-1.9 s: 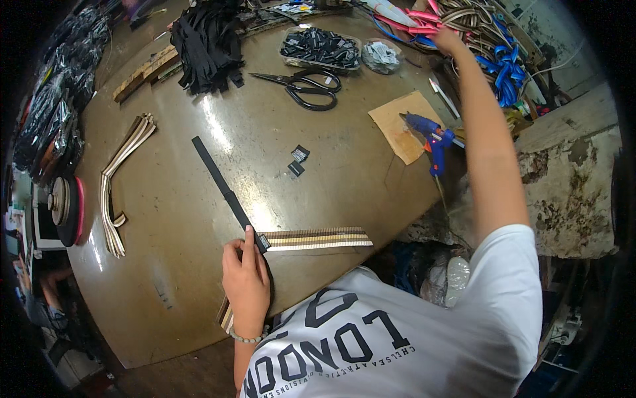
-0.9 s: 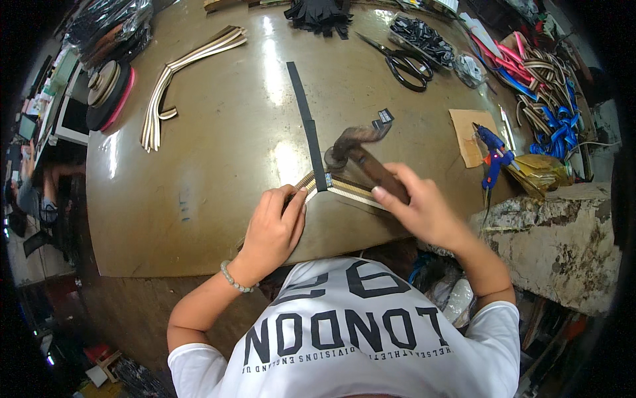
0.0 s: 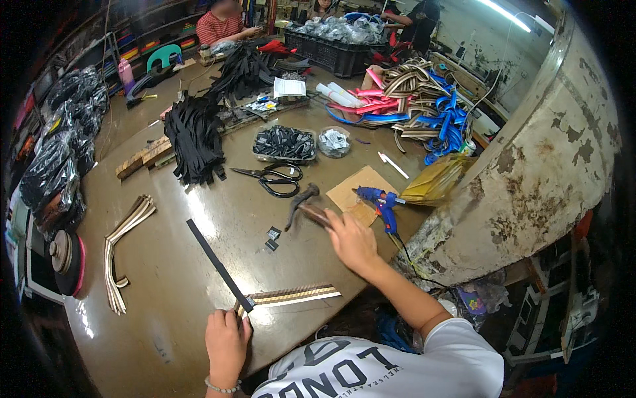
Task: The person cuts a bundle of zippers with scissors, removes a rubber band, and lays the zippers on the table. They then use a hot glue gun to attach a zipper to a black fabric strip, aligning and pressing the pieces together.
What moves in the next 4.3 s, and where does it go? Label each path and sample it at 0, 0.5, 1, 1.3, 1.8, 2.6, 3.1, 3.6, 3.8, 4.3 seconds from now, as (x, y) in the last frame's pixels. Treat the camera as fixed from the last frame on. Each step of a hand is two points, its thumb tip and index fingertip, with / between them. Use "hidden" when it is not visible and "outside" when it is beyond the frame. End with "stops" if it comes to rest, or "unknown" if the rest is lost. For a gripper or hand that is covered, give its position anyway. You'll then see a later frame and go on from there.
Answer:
blue hot glue gun: (381, 202) (381, 202) (381, 202) (381, 202) (381, 202) (381, 202) (382, 196) (268, 259) (336, 188) (368, 208)
brown and white striped V-shaped strap: (258, 299) (228, 294) (261, 301) (258, 292) (233, 290) (251, 291) stops
black fabric strip: (219, 265) (212, 260) (235, 264) (230, 262) (249, 307) (254, 309) stops
left hand: (243, 322)/(234, 316) (230, 296)/(242, 300) (236, 301)/(232, 300) (239, 299)/(235, 300) (234, 299)/(226, 289) (242, 302)/(242, 291) (247, 305)/(236, 292) (248, 308)/(241, 297) (245, 311)/(241, 294) (242, 309)/(242, 292)
right hand: (325, 234)/(326, 215) (219, 285)/(222, 290) (246, 301)/(256, 299) (231, 285)/(221, 274) (246, 294)/(237, 286) (283, 328)/(270, 324) (378, 202)/(391, 192) (287, 267)/(283, 239) (338, 199)/(347, 185) (283, 290)/(274, 280)

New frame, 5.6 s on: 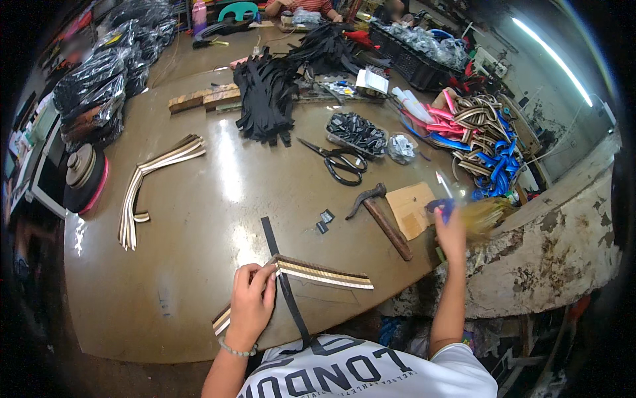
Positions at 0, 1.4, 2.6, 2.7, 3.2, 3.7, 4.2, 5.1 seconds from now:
blue hot glue gun: (443, 208) (310, 235) (446, 208) (445, 214) (446, 220) stops
small bunch of grey-white labels: hidden hidden hidden hidden hidden (406, 146) (409, 135) (275, 277)
left hand: (274, 280)/(273, 269) (272, 276)/(270, 268) (270, 276)/(269, 267) (269, 277)/(269, 267) (263, 276)/(263, 267) (270, 281)/(271, 272) (267, 280)/(269, 271) (261, 287)/(262, 274)
right hand: (438, 206)/(448, 203) (310, 245)/(318, 221) (440, 208)/(444, 211) (441, 220)/(447, 227) (319, 229)/(322, 225) (401, 146)/(406, 145) (405, 142)/(410, 144) (279, 275)/(270, 270)

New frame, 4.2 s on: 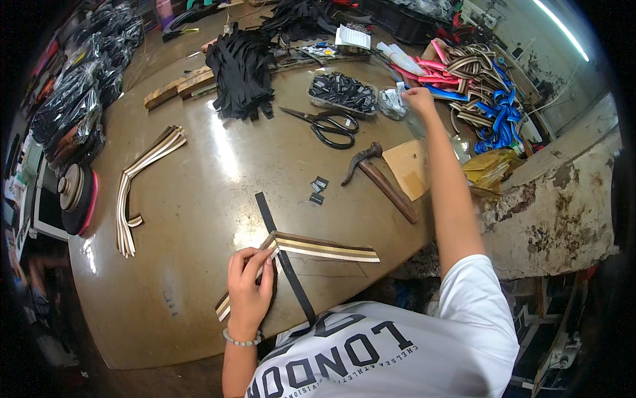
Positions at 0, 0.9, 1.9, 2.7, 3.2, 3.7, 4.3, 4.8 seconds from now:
brown and white striped V-shaped strap: (278, 241) (266, 252) (266, 252) (266, 252) (267, 241) (266, 241) (269, 247) (270, 246)
black fabric strip: (285, 263) (285, 263) (285, 263) (285, 263) (285, 263) (285, 263) (283, 241) (279, 235)
small bunch of grey-white labels: (400, 90) (270, 260) (258, 286) (258, 289) (261, 253) (258, 252) (262, 253) hidden
single small white label: hidden hidden (286, 264) (286, 269) (277, 243) (275, 244) stops
left hand: (266, 263)/(266, 253) (258, 272)/(257, 259) (279, 272)/(277, 264) (279, 274)/(276, 268) (273, 248)/(266, 250) (272, 246)/(262, 243) (271, 248)/(266, 245) (278, 249)/(269, 238)
right hand: (398, 97)/(403, 99) (274, 257)/(265, 253) (294, 266)/(285, 250) (292, 268)/(284, 262) (281, 240)/(286, 239) (282, 240)/(292, 233) (285, 224)/(278, 221) (281, 221)/(277, 217)

